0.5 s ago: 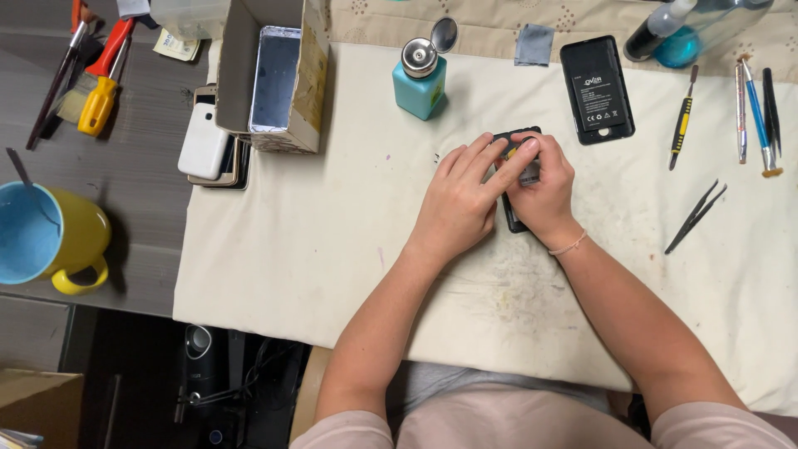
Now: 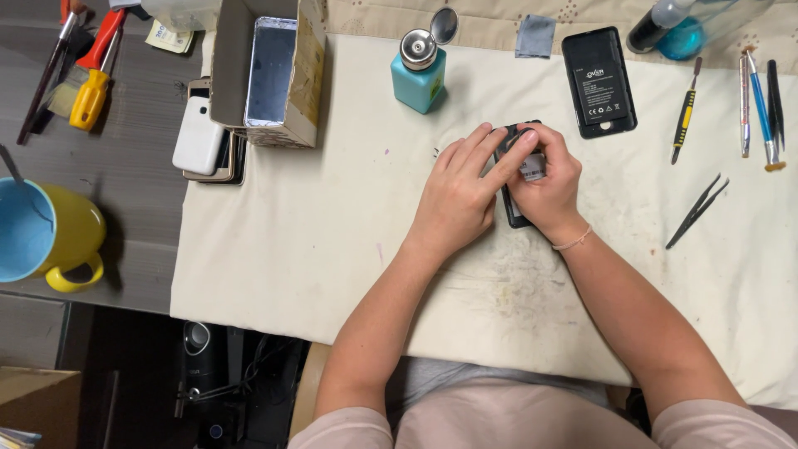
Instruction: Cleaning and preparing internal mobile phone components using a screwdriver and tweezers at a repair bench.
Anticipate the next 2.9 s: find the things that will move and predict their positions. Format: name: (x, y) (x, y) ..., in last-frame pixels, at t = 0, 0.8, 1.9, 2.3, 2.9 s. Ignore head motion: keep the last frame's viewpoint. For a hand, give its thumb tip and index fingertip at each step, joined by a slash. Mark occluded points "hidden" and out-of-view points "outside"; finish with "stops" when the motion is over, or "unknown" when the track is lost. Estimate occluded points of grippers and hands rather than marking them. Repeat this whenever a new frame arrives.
yellow and black precision screwdriver: (519, 142) (521, 142) (519, 142) (520, 143) (553, 121)
left hand: (491, 174)/(532, 139) (491, 171)/(533, 138) (490, 171)/(531, 138) (489, 171)/(532, 139) (469, 168)/(480, 135)
right hand: (503, 150)/(519, 133) (501, 154)/(505, 138) (501, 152)/(516, 133) (499, 147)/(511, 142) (527, 138)/(598, 93)

